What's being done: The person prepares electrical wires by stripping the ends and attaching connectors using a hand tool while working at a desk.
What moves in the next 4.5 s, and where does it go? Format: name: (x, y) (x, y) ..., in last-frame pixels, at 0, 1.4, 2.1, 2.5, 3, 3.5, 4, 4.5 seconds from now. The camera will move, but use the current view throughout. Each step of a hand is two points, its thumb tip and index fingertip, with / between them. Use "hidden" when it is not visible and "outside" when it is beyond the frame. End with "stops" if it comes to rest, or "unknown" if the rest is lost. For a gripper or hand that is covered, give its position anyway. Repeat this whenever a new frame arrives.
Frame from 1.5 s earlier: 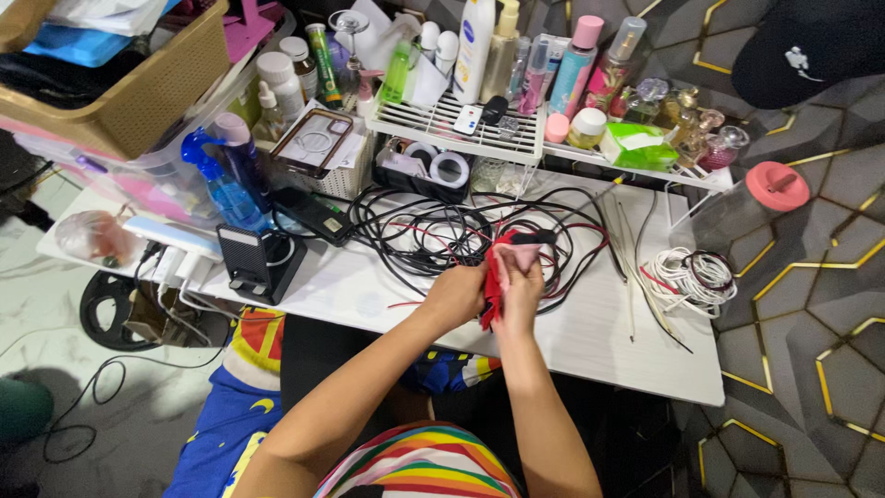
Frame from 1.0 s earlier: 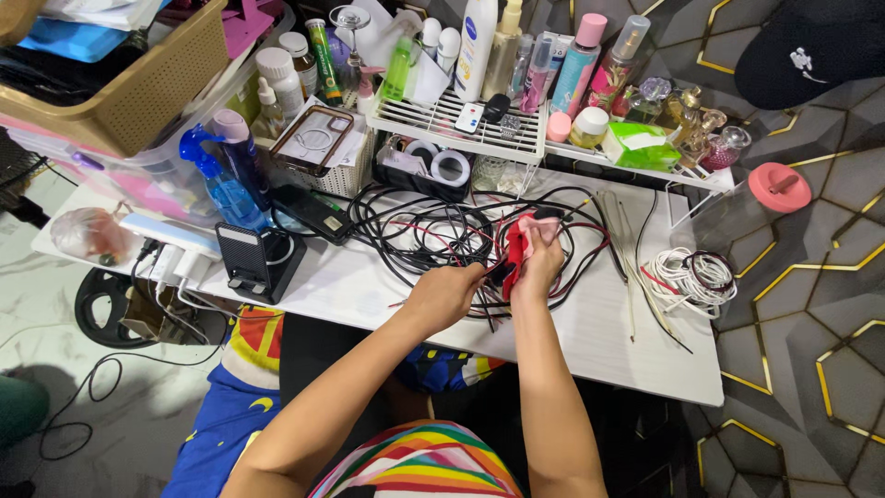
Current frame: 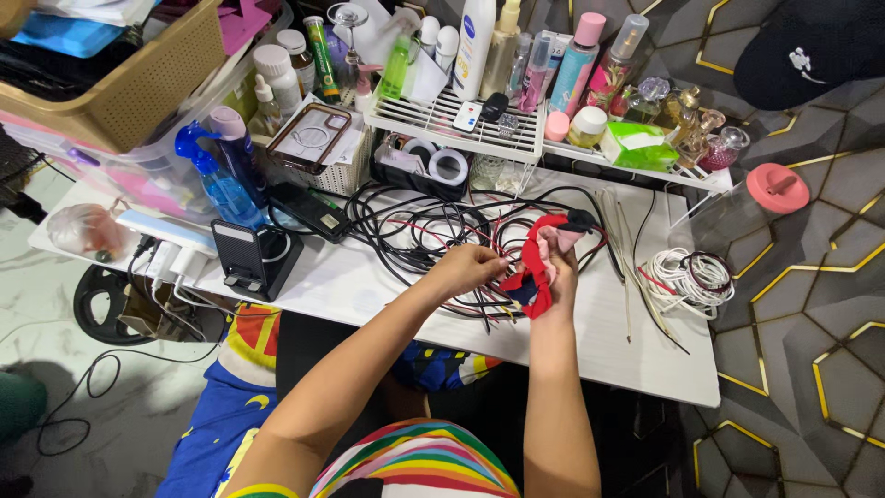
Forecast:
red, pink and navy cloth: (543, 259) (562, 251) (496, 267) (520, 256) (555, 260) (529, 269) (543, 251) (543, 252)
black cable with yellow tip: (506, 263) (496, 279) (486, 262) (481, 272) (491, 272) (488, 280) (486, 266) (479, 264)
left hand: (508, 261)/(500, 278) (479, 290)/(487, 291) (485, 268)/(486, 264) (472, 276)/(471, 276) (475, 276)/(472, 287) (470, 285)/(465, 287) (469, 270)/(467, 287) (460, 275)/(451, 272)
right hand: (550, 237)/(545, 230) (579, 223)/(576, 218) (515, 255)/(507, 246) (533, 225)/(530, 224) (577, 231)/(573, 231) (546, 235)/(544, 237) (566, 225)/(553, 229) (572, 225)/(565, 229)

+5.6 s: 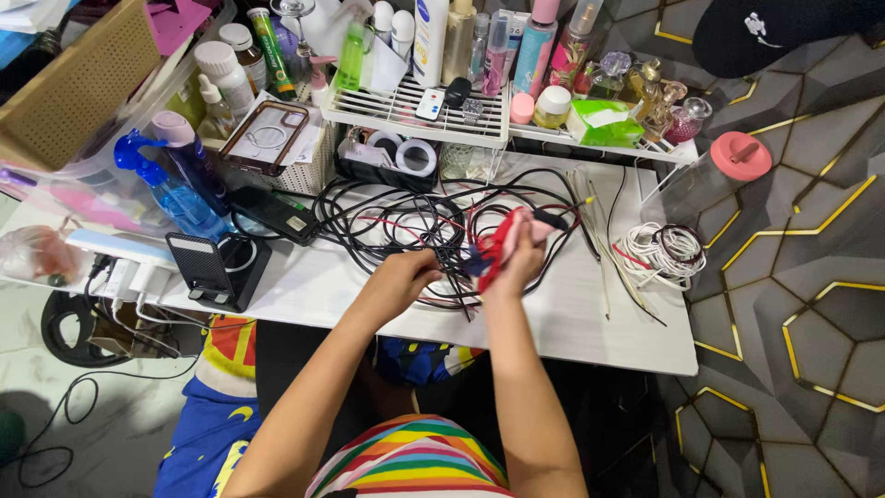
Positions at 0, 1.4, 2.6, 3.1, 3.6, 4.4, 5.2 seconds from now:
red, pink and navy cloth: (503, 246) (538, 235) (570, 235) (502, 271) (527, 282) (478, 268) (530, 245)
black cable with yellow tip: (455, 268) (470, 261) (477, 269) (462, 258) (439, 258) (468, 259) (470, 268)
left hand: (441, 275)/(433, 269) (447, 276)/(445, 272) (443, 287)/(441, 290) (443, 254)/(438, 230) (403, 265)/(400, 261) (465, 271)/(471, 252) (453, 276)/(448, 290)
right hand: (526, 220)/(523, 218) (565, 206)/(556, 203) (602, 208)/(590, 199) (500, 245)/(494, 233) (498, 270)/(498, 256) (487, 249)/(482, 252) (554, 211)/(535, 217)

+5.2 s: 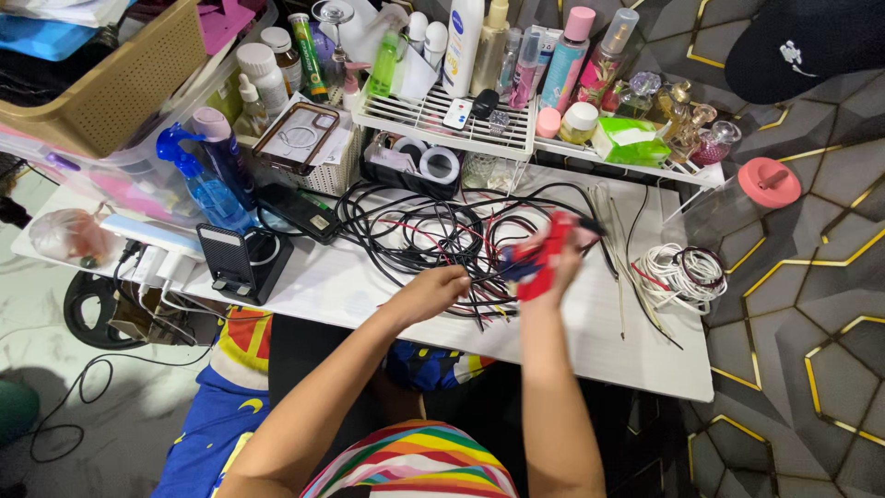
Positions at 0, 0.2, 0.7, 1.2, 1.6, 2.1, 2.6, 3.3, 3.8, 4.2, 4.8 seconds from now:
red, pink and navy cloth: (546, 255) (486, 263) (548, 247) (498, 268) (514, 255) (529, 253) (514, 257) (503, 275) (541, 249) (538, 266) (526, 263)
black cable with yellow tip: (485, 274) (469, 261) (484, 270) (476, 271) (467, 273) (474, 278) (470, 275) (477, 288) stops
left hand: (467, 281)/(462, 295) (473, 268)/(476, 266) (467, 284)/(454, 282) (472, 275)/(468, 279) (454, 290)/(440, 284) (456, 287)/(458, 290) (457, 285)/(450, 278) (474, 289)/(469, 292) (453, 304)/(446, 319) (467, 298)/(456, 303) (468, 305)/(454, 298)
right hand: (572, 222)/(552, 228) (498, 240)/(496, 242) (572, 217)/(561, 222) (515, 235)/(505, 234) (537, 225)/(532, 221) (555, 231)/(547, 228) (535, 234)/(531, 230) (526, 240)/(512, 250) (565, 218)/(558, 212) (564, 238)/(552, 232) (552, 235)/(550, 233)

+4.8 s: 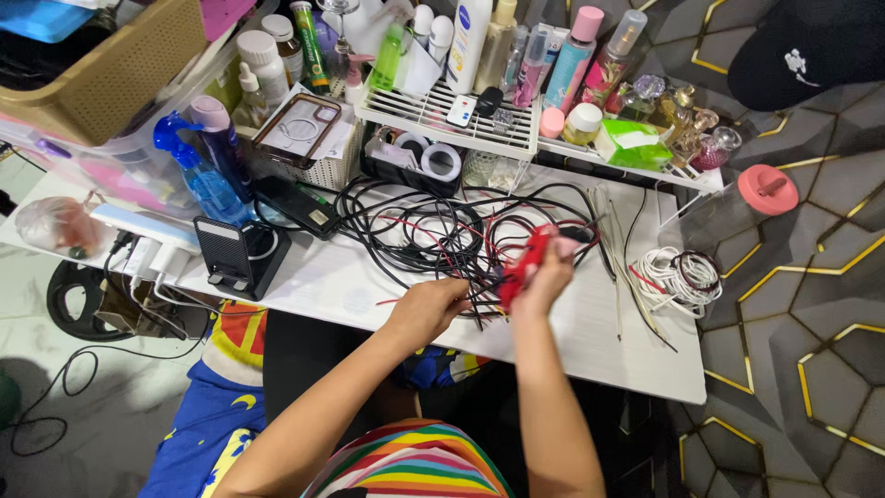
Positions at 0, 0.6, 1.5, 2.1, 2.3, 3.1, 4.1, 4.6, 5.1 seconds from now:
red, pink and navy cloth: (527, 264) (498, 275) (546, 323) (490, 318) (509, 317) (611, 293) (561, 258) (509, 275) (540, 267)
black cable with yellow tip: (484, 288) (474, 284) (461, 277) (458, 281) (455, 284) (446, 275) (479, 289) (486, 276) (489, 286)
left hand: (470, 305)/(456, 298) (474, 295)/(471, 294) (397, 268)/(402, 269) (438, 290)/(441, 285) (435, 291)/(426, 290) (419, 268)/(422, 277) (451, 307)/(451, 326) (482, 285)/(481, 282) (462, 304)/(464, 303)
right hand: (553, 237)/(552, 235) (522, 253)/(515, 252) (531, 306)/(532, 307) (478, 299)/(474, 292) (486, 294)/(490, 288) (654, 274)/(649, 264) (586, 223)/(574, 232) (544, 243)/(506, 234) (560, 229)/(556, 231)

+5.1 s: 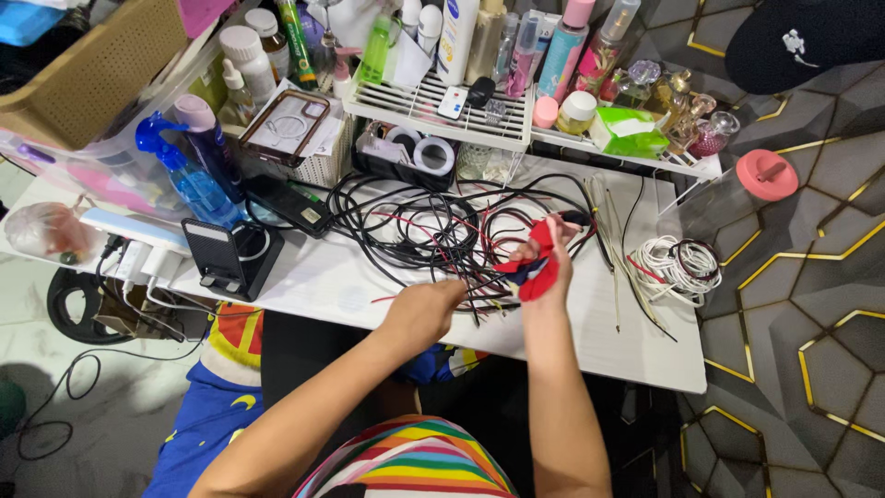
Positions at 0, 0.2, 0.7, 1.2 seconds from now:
red, pink and navy cloth: (536, 260) (558, 243) (481, 260) (551, 242)
black cable with yellow tip: (484, 281) (484, 276) (459, 278) (475, 276)
left hand: (457, 300)/(459, 298) (445, 294)/(446, 304) (461, 282)/(474, 282) (432, 294)/(426, 300)
right hand: (556, 221)/(553, 224) (578, 204)/(562, 208) (503, 242)/(496, 236) (587, 212)/(569, 211)

